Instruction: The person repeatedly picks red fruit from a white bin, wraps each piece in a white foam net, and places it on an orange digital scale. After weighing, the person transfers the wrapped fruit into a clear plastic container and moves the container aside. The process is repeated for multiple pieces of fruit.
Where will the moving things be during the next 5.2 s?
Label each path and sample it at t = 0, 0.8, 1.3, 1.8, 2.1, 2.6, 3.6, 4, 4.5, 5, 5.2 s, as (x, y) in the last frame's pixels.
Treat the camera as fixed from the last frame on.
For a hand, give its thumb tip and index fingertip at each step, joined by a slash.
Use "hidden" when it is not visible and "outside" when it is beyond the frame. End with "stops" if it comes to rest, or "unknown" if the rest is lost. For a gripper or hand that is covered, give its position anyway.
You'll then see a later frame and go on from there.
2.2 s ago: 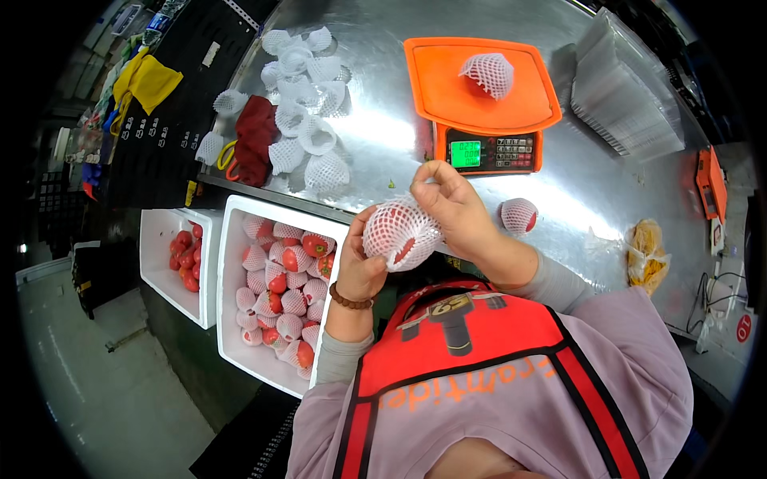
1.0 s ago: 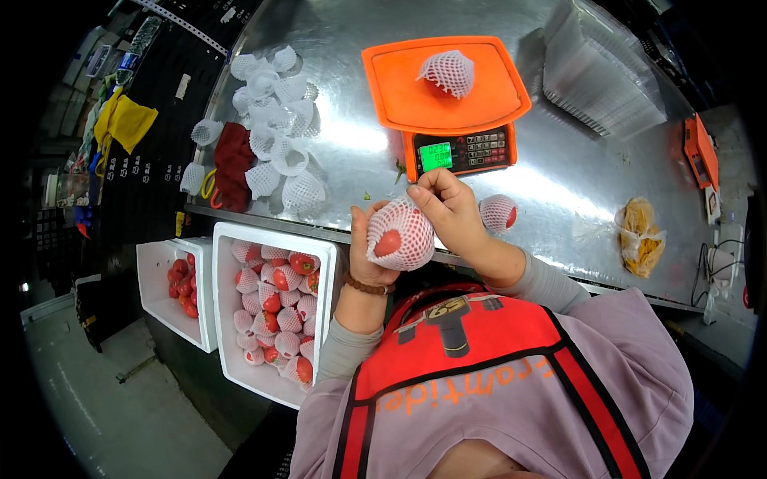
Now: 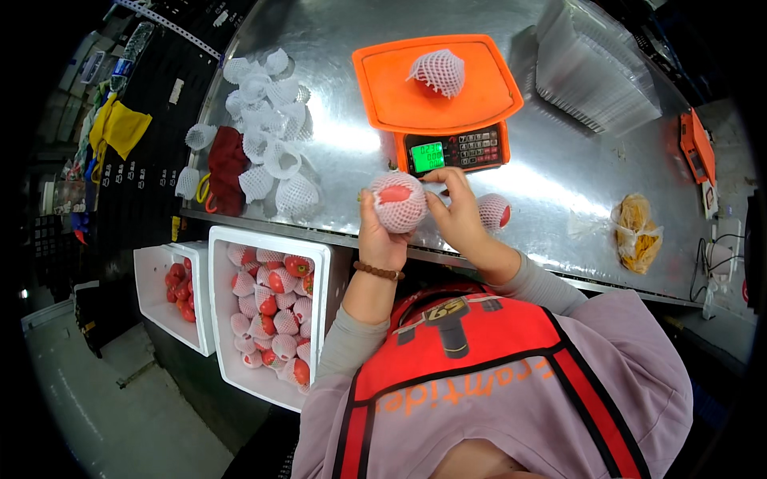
tomato in white foam net: (398, 201) (487, 74) (470, 79) stops
tomato in white foam net: hidden (289, 375) (279, 373) (289, 293) (319, 270) (323, 254) (321, 267) (330, 267) (340, 266) (328, 269) (330, 267)
left hand: (361, 192)/(391, 181) (296, 297)/(288, 290) (301, 371)/(278, 361) (316, 311)/(288, 260) (291, 271)/(320, 242) (320, 264)/(313, 234) (325, 283)/(308, 237) (341, 278)/(316, 237) (336, 265)/(317, 244) (315, 281)/(318, 246) (325, 281)/(312, 245)
right hand: (427, 194)/(425, 180) (473, 83)/(500, 50) (469, 103)/(489, 67) (317, 268)/(308, 254) (337, 228)/(341, 234) (341, 250)/(326, 218) (367, 221)/(361, 210) (359, 263)/(342, 251) (374, 284)/(372, 277) (347, 269)/(335, 250) (348, 262)/(347, 250)

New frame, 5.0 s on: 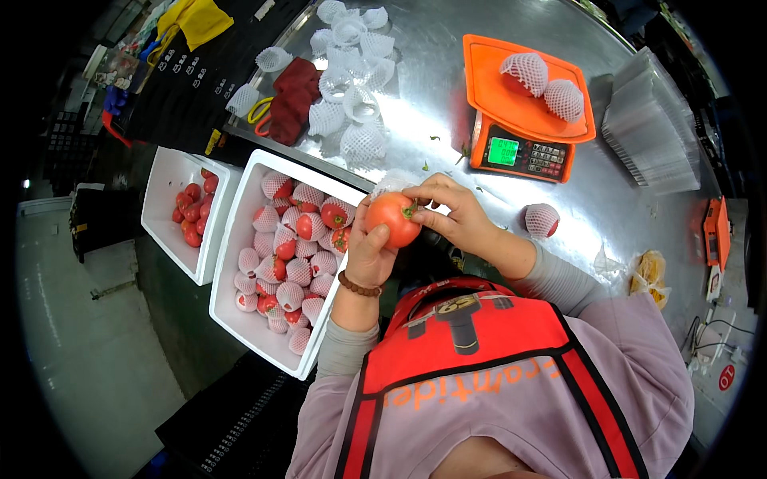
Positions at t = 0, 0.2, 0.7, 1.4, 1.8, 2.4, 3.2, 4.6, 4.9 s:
tomato in white foam net: (542, 220) (542, 220) (542, 220) (542, 220) (542, 220) (542, 220) (576, 125) (567, 107) (567, 107)
tomato in white foam net: (393, 218) (394, 217) (382, 207) (406, 211) (441, 179) (515, 100) (522, 96) stops
tomato in white foam net: hidden hidden hidden hidden hidden hidden hidden (345, 228) (364, 227)
left hand: (379, 225)/(385, 194) (389, 227)/(378, 191) (362, 216)/(367, 185) (411, 228)/(389, 181) (441, 183)/(433, 157) (477, 100)/(466, 91) (328, 226)/(329, 220) (356, 252)/(322, 211) (333, 234)/(353, 201)
right hand: (415, 223)/(409, 200) (416, 217)/(419, 205) (417, 210)/(415, 193) (420, 212)/(427, 205) (458, 215)/(468, 189) (514, 115)/(529, 92) (563, 130)/(591, 110) (357, 219)/(352, 204) (396, 182)/(390, 184)

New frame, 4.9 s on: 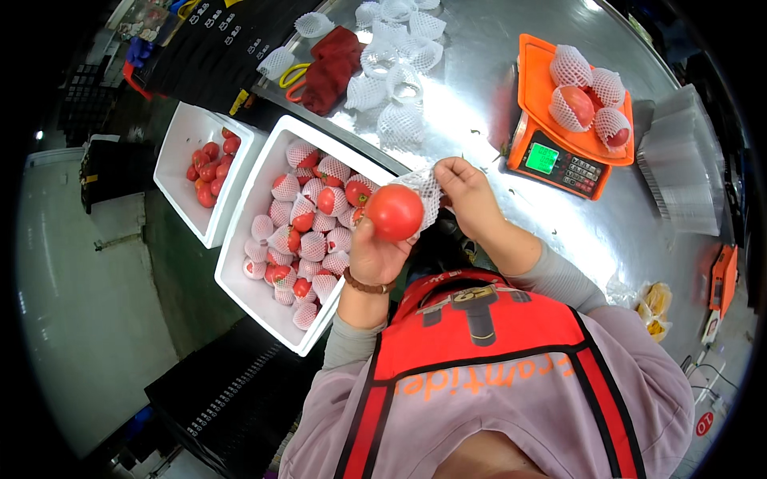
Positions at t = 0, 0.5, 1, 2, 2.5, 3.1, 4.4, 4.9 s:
tomato in white foam net: (608, 87) (608, 87) (608, 87) (608, 87) (608, 87) (608, 87) (679, 139) (630, 289)
tomato in white foam net: (570, 67) (570, 67) (570, 67) (570, 67) (570, 67) (570, 67) (577, 39) (606, 285)
tomato in white foam net: (394, 212) (454, 205) (520, 185) (628, 112) stops
clear plastic clamshell container: hidden hidden hidden hidden (736, 175) (622, 244) stops
left hand: (365, 217)/(389, 184) (443, 211)/(434, 180) (518, 190)/(501, 169) (435, 212)/(431, 205) (451, 226)/(446, 219) (511, 117)/(494, 84) (579, 48)/(564, 23) (596, 292)/(616, 273)
right hand: (435, 172)/(428, 173) (468, 186)/(471, 182) (524, 213)/(554, 175) (701, 187)/(703, 183) (742, 211)/(743, 207) (609, 291)/(613, 288) (653, 146)/(679, 124) (614, 294)/(635, 278)

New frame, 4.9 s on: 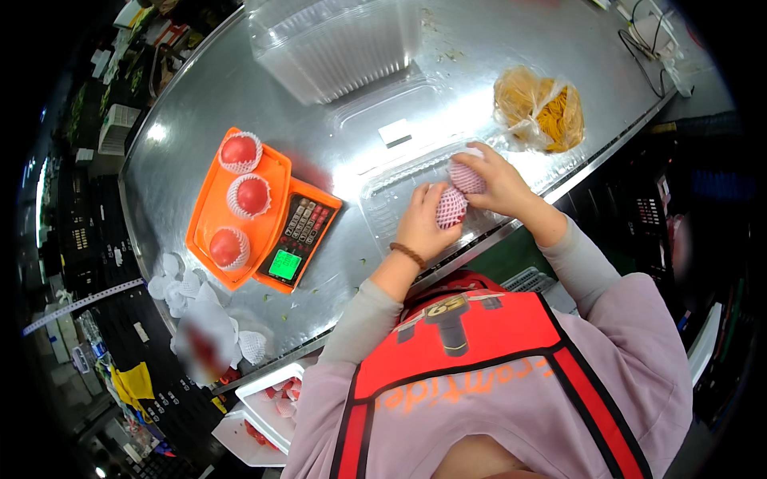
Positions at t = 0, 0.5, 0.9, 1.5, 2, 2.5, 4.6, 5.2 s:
tomato in white foam net: (467, 171) (443, 157) (448, 162) stops
tomato in white foam net: (448, 207) (438, 195) (426, 201) stops
tomato in white foam net: (249, 195) (249, 195) (249, 195) (249, 195) (249, 195) (249, 195) (469, 192) (469, 201)
tomato in white foam net: (228, 248) (228, 248) (229, 242) (288, 261) (310, 250) (363, 241) (385, 198) (385, 198)
tomato in white foam net: (240, 152) (240, 152) (240, 152) (240, 152) (240, 152) (240, 152) (229, 143) (413, 222)
left hand: (452, 224)/(441, 186) (449, 213)/(435, 169) (244, 233)/(213, 237) (297, 271)/(269, 235) (324, 260)/(296, 231) (368, 257)/(353, 223) (246, 144)/(220, 129) (427, 242)/(412, 208)
right hand: (470, 192)/(459, 155) (458, 174)/(431, 154) (342, 187)/(317, 166) (279, 237)/(276, 229) (331, 224)/(324, 216) (385, 263)/(371, 253) (467, 216)/(464, 177) (434, 214)/(416, 176)

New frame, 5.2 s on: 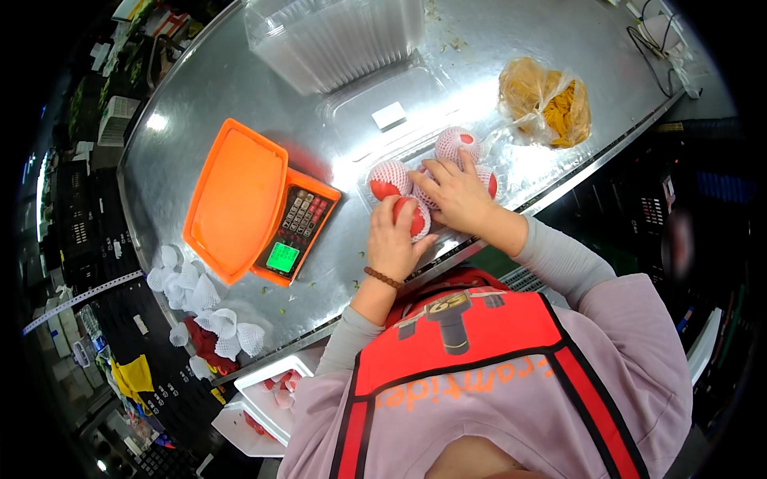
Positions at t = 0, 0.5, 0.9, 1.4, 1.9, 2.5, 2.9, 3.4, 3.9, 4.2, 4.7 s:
tomato in white foam net: (457, 146) (457, 146) (457, 146) (457, 146) (457, 146) (457, 146) (457, 146) (457, 146) (457, 146) (434, 149) hidden
tomato in white foam net: (484, 182) (484, 182) (484, 182) (484, 182) (484, 182) (484, 182) (484, 182) (484, 182) (484, 182) (456, 193) hidden
tomato in white foam net: (388, 181) (388, 181) (388, 181) (388, 181) (388, 181) (388, 181) (388, 181) (388, 181) (388, 181) (365, 201) hidden
tomato in white foam net: (410, 217) (412, 224) (393, 233) (393, 233) (393, 233) (393, 233) (393, 233) (393, 233) (393, 233) (391, 239) (389, 252)
clear plastic clamshell container: (410, 156) (410, 168) (421, 205) (418, 200) (414, 189) (414, 189) (414, 189) (414, 189) (414, 191) (407, 195) (409, 203)
yellow rubber band: hidden hidden hidden hidden hidden (568, 119) (501, 205) (490, 231) hidden hidden hidden
left hand: (425, 237)/(410, 202) (416, 236)/(413, 207) (354, 244)/(355, 238) (379, 259)/(380, 260) (358, 243)/(353, 237) (421, 212)/(421, 199) (480, 238)/(471, 204) (506, 279)/(504, 276) (381, 217)/(350, 198) (449, 201)/(439, 169) (467, 174)/(470, 173)
right hand: (433, 207)/(414, 169) (460, 70)/(439, 92) (485, 192)/(476, 181) (498, 203)/(493, 209) (559, 121)/(565, 123) (566, 115)/(568, 117) (514, 193)/(517, 188) (487, 212)/(472, 190) (476, 186)/(488, 174) (467, 183)/(479, 171) (446, 205)/(472, 184)

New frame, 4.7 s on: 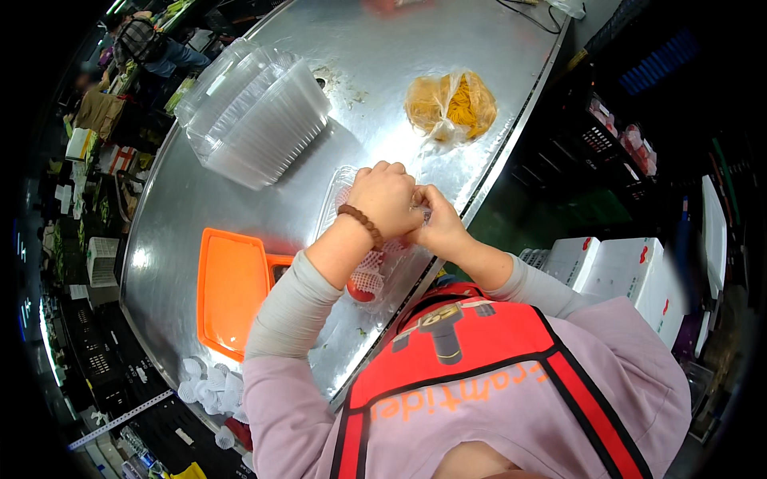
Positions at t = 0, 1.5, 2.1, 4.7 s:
tomato in white foam net: (364, 284) (573, 179) hidden hidden
clear plastic clamshell container: (366, 239) (566, 146) (614, 113) hidden
left hand: (399, 196)/(402, 194) (546, 111)/(535, 111) (523, 95)/(517, 90) unknown
right hand: (397, 229)/(411, 203) (585, 155)/(563, 150) (619, 122)/(612, 117) (341, 419)/(333, 422)

